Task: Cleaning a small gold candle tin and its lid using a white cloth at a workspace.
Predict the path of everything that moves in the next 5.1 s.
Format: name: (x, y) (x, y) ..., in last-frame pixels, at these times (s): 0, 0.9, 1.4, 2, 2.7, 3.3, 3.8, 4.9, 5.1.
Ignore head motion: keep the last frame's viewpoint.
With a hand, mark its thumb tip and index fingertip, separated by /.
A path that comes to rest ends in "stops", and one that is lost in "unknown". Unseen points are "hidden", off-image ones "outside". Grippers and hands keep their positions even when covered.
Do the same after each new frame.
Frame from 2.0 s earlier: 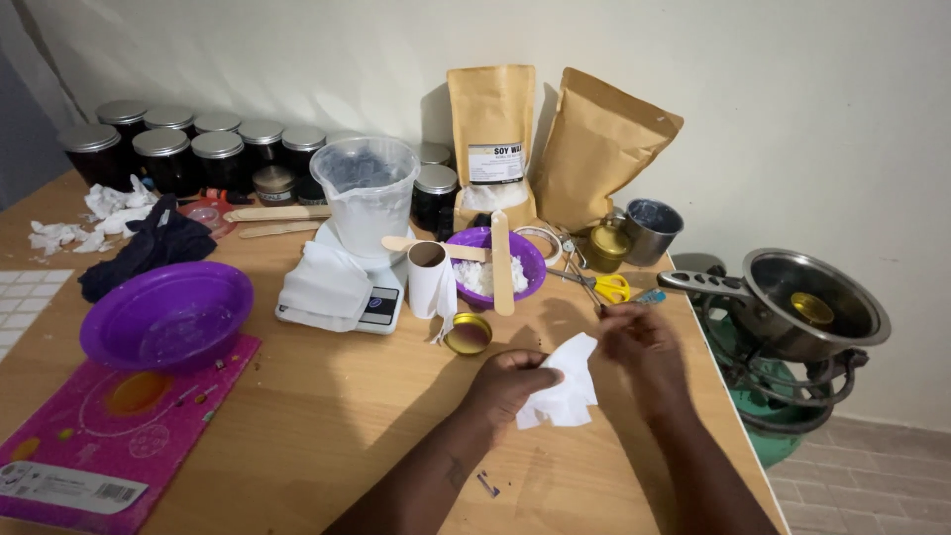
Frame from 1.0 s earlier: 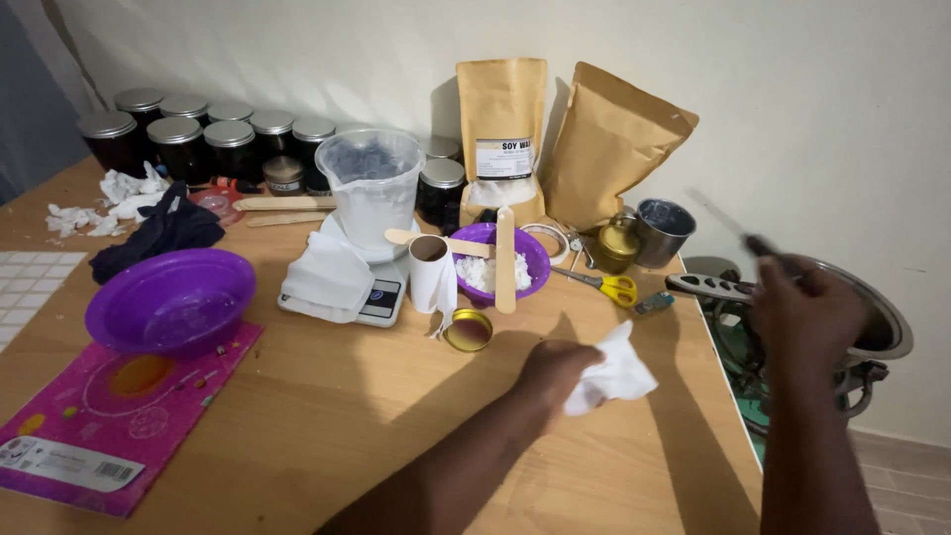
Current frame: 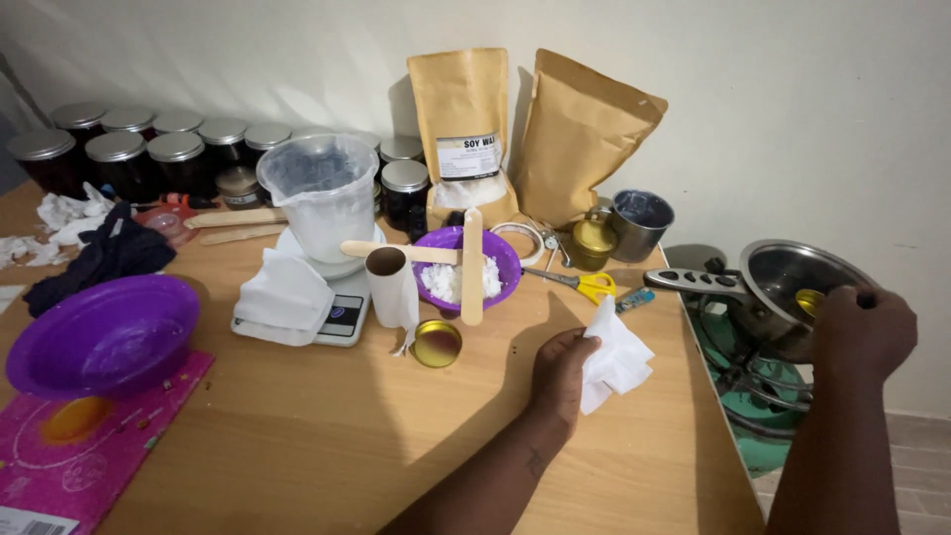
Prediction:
small gold candle tin: (811, 302) (770, 296) (770, 296) (778, 299) (764, 288) (770, 288) (777, 291) stops
black-handled metal probe: (862, 299) (803, 294) (804, 292) (801, 299) (798, 306) (801, 298) (810, 297) (801, 294) (813, 292)
right hand: (849, 296)/(848, 291) (825, 300)/(829, 304) (818, 309)/(809, 303) (850, 297)/(859, 309) (805, 325)/(826, 333) (795, 318)/(820, 337) (819, 310)/(825, 312) (813, 294)/(809, 309) (824, 307)/(812, 308)

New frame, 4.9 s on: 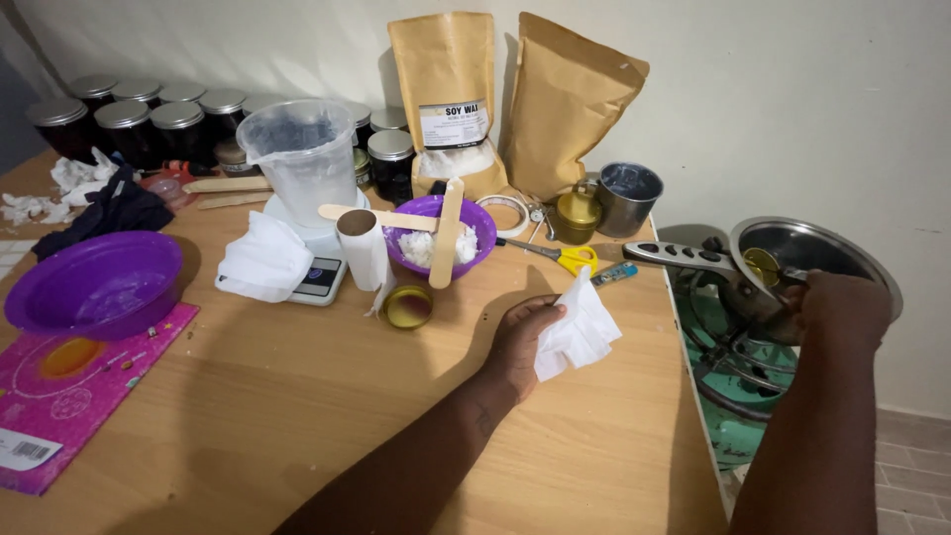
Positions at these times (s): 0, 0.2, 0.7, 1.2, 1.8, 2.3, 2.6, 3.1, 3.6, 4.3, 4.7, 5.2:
small gold candle tin: (761, 266) (763, 270) (765, 263) (768, 263) (772, 242) (771, 244) (771, 242) (773, 238) (778, 232) (783, 226) (797, 224) (826, 191)
black-handled metal probe: (795, 275) (809, 274) (823, 278) (833, 281) (851, 283) (838, 283) (834, 282) (832, 285) (835, 284) (841, 284) (850, 287) (867, 272)
right hand: (809, 275)/(804, 291) (821, 290)/(809, 291) (843, 301)/(858, 287) (852, 300)/(860, 293) (868, 313)/(875, 297) (854, 314)/(859, 303) (845, 314)/(852, 303) (844, 319)/(845, 307) (848, 320)/(848, 307) (851, 318)/(851, 299) (862, 326)/(858, 314) (873, 314)/(868, 314)

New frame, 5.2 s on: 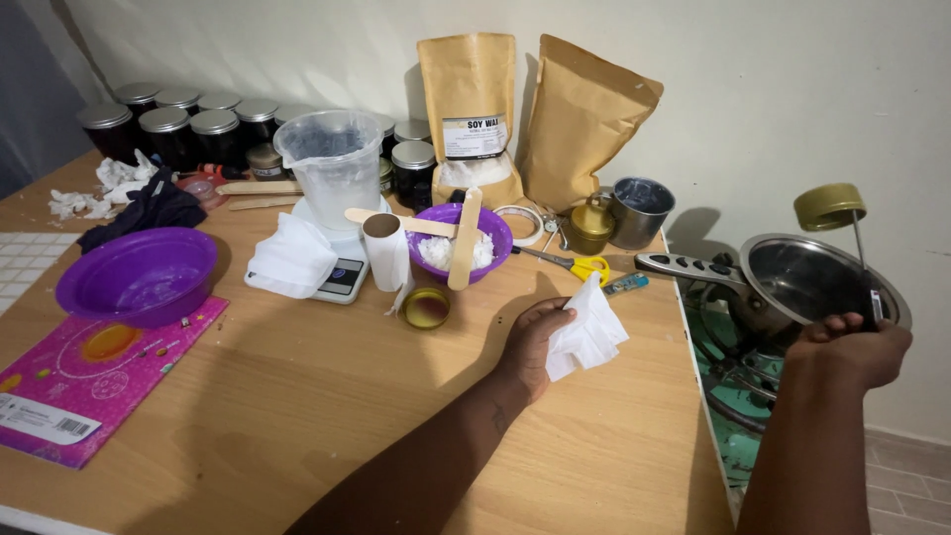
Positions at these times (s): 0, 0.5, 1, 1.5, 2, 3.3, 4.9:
white tissue cloth: (585, 330) (585, 330) (585, 331) (566, 316) (520, 317) (539, 319) (474, 308)
small gold candle tin: (829, 207) (857, 196) (860, 191) (782, 156) (588, 196) (512, 305) hidden
black-handled metal probe: (869, 285) (882, 282) (885, 279) (823, 251) (661, 275) (578, 318) (545, 320)
left hand: (574, 314)/(575, 303) (574, 314)/(575, 304) (573, 314)/(574, 304) (566, 302)/(563, 295) (503, 303)/(505, 290) (495, 277)/(513, 278) (483, 280)/(521, 277)
right hand: (876, 326)/(871, 326) (886, 324)/(874, 324) (891, 321)/(876, 323) (838, 289)/(821, 292) (689, 307)/(687, 317) (577, 339)/(580, 322) (457, 314)/(461, 278)

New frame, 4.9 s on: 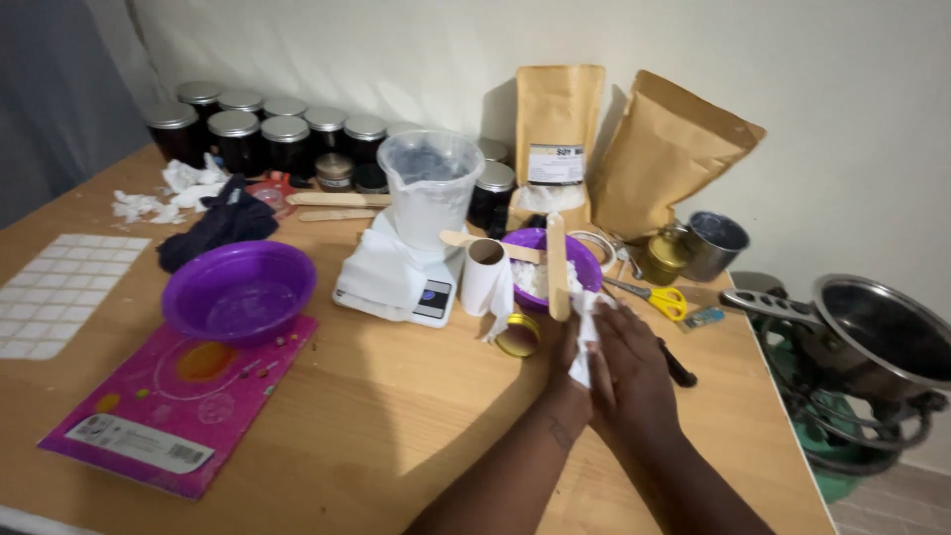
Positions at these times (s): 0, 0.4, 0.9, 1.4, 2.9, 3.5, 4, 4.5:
white tissue cloth: (585, 339) (652, 319) (619, 336) (634, 329) (658, 333) (654, 337) (726, 377) (726, 338)
small gold candle tin: hidden (630, 349) (598, 337) (613, 352) (647, 356) (717, 350) (707, 349) (698, 348)
left hand: (578, 307)/(616, 307) (604, 309)/(630, 308) (558, 305)/(583, 313) (547, 308)/(587, 328) (590, 304)/(629, 314) (686, 357)/(651, 314) (581, 321)/(582, 314) (644, 327)/(634, 318)
right hand: (596, 350)/(593, 312) (611, 347)/(635, 310) (625, 353)/(606, 307) (636, 344)/(649, 306) (596, 364)/(630, 332) (641, 367)/(637, 382) (738, 372)/(713, 340) (729, 343)/(718, 336)

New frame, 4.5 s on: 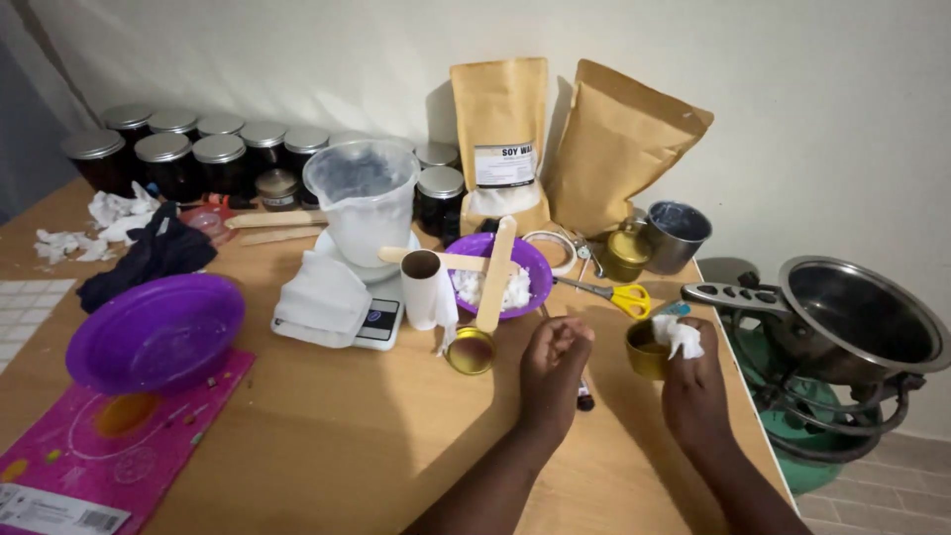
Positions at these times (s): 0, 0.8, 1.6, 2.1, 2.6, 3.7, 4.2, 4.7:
white tissue cloth: (678, 337) (620, 347) (546, 373) (582, 365) (552, 369) (590, 357) (656, 335) (560, 369)
small gold candle tin: (649, 349) (578, 343) (564, 348) (582, 361) (567, 350) (563, 351) (554, 347) (575, 355)
left hand: (589, 333)/(581, 324) (550, 308)/(579, 317) (552, 312)/(574, 326) (582, 330)/(587, 333) (553, 311)/(570, 325) (552, 312)/(565, 320) (540, 304)/(553, 310) (566, 319)/(577, 330)
right hand: (680, 343)/(670, 335) (618, 357)/(620, 333) (553, 430)/(541, 395) (556, 404)/(574, 382) (553, 429)/(538, 374) (565, 366)/(583, 403) (640, 348)/(653, 343) (546, 416)/(549, 397)

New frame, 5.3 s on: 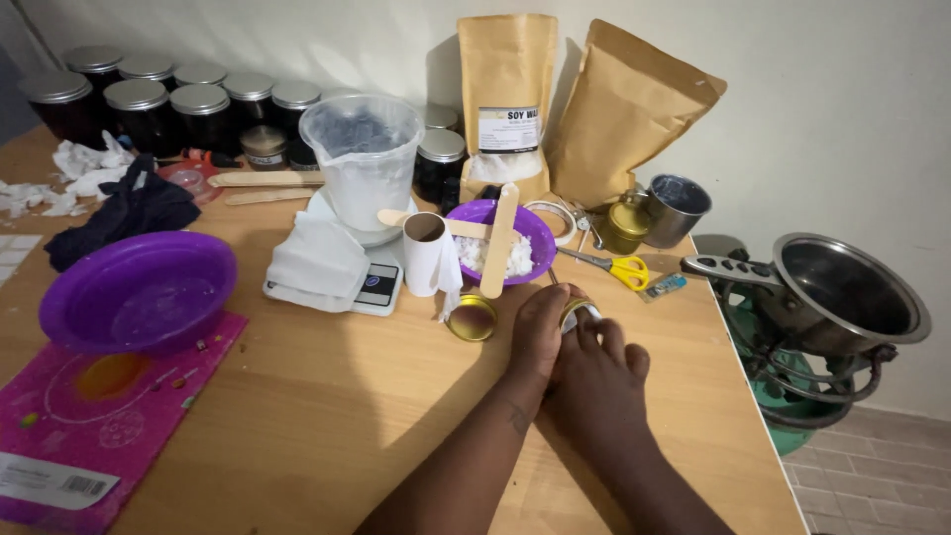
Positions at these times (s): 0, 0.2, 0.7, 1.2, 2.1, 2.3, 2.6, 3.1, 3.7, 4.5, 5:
white tissue cloth: (580, 317) (589, 323) (560, 327) (595, 330) (620, 301) (633, 297) (630, 309) (577, 317) (577, 313) (573, 311) (567, 331)
small gold candle tin: (580, 317) (580, 321) (571, 317) (590, 325) (561, 313) (559, 310) (561, 310) (573, 318) stops
left hand: (564, 290)/(578, 297) (573, 294)/(584, 298) (558, 281)/(573, 290) (585, 300)/(598, 304) (543, 270)/(560, 280) (540, 267)/(559, 277) (544, 272)/(560, 279) (561, 279)/(574, 287) (563, 286)/(574, 294) (555, 286)/(565, 295) (566, 288)/(585, 297)
right hand: (544, 384)/(558, 320) (574, 370)/(575, 363) (550, 393)/(546, 373) (574, 374)/(582, 366) (609, 316)/(624, 309) (622, 313)/(634, 308) (644, 324)/(638, 297) (576, 338)/(575, 326) (539, 369)/(546, 314) (534, 379)/(552, 308) (560, 365)/(563, 354)

